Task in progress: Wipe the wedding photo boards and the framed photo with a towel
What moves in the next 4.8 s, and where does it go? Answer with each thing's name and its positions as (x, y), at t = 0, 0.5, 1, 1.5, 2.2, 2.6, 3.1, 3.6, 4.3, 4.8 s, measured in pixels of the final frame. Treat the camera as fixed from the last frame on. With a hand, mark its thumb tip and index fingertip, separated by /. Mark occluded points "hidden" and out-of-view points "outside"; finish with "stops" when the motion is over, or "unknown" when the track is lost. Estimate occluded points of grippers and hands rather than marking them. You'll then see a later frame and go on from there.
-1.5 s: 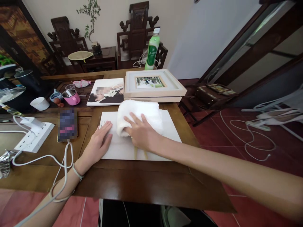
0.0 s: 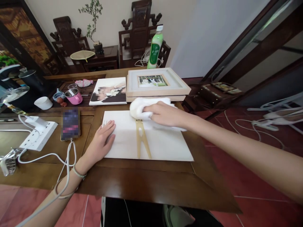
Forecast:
white fluffy towel: (155, 112) (177, 136) (167, 113) (181, 136) (166, 109) (180, 135) (184, 141) (160, 124) (151, 118) (150, 152)
right hand: (154, 116)/(143, 119) (184, 158)/(169, 161) (169, 131)/(155, 130) (186, 158)/(172, 162) (169, 121)/(163, 125) (185, 158)/(172, 160) (194, 165)/(175, 166) (155, 142)/(140, 138) (145, 134)/(133, 130) (137, 179)/(133, 174)

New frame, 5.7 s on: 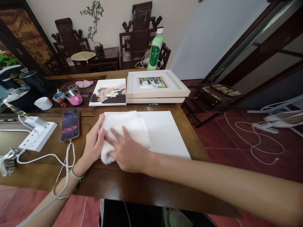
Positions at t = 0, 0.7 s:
white fluffy towel: (126, 134) (130, 111)
left hand: (103, 129)/(104, 115) (113, 136)/(117, 128)
right hand: (116, 158)/(110, 154) (124, 123)/(118, 125)

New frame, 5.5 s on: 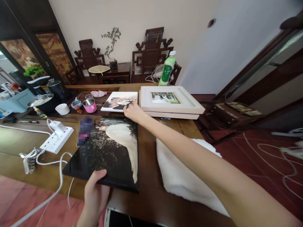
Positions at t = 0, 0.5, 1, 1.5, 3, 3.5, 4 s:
dark wedding photo board with white back: (109, 151) (109, 131) (115, 116) (114, 117) hidden hidden hidden
white close-up wedding photo board: (120, 102) (118, 95) (118, 97) (119, 102) (122, 102) stops
left hand: (104, 165)/(103, 152) (111, 146)/(105, 138) (117, 123)/(113, 124) (116, 116)/(121, 118) (117, 108)/(119, 118) (116, 107)/(120, 118) (118, 108)/(120, 119)
right hand: (129, 110)/(125, 106) (134, 96)/(128, 95) (128, 100)/(124, 97) (128, 110)/(125, 106) (183, 101)/(192, 97) (186, 107)/(185, 109) (189, 103)/(188, 104)

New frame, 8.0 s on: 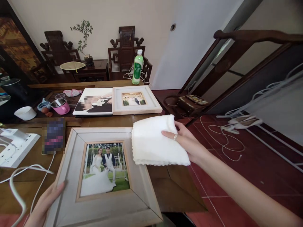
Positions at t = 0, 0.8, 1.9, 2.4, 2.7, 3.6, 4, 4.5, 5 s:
white fluffy towel: (157, 141) (150, 134) (146, 123) (146, 122) (146, 118) (159, 163) (148, 125) (149, 132) (150, 127)
framed wedding photo of couple on grass: (104, 169) (119, 162) (123, 150) (124, 150) (122, 148) (123, 146) stops
left hand: (65, 177)/(66, 174) (91, 171)/(93, 169) (96, 142)/(106, 131) (96, 152)/(106, 138) (95, 148)/(106, 134) stops
right hand: (161, 132)/(170, 122) (155, 152)/(149, 159) (155, 133)/(142, 136) (151, 133)/(140, 135) (147, 129)/(139, 133) (150, 183)/(145, 186) (148, 138)/(140, 138) (147, 145)/(139, 147) (153, 141)/(140, 143)

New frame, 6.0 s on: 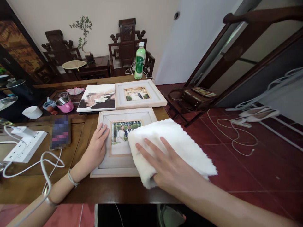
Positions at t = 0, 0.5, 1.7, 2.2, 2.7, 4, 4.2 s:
white fluffy towel: (167, 151) (155, 117) (150, 116) (158, 158) (147, 115) (156, 163) (146, 155)
right hand: (148, 169)/(152, 173) (157, 127)/(147, 130) (146, 129)/(139, 131) (143, 175)/(141, 177) (143, 128)/(137, 130) (139, 180)/(135, 184) (139, 175)/(131, 178)

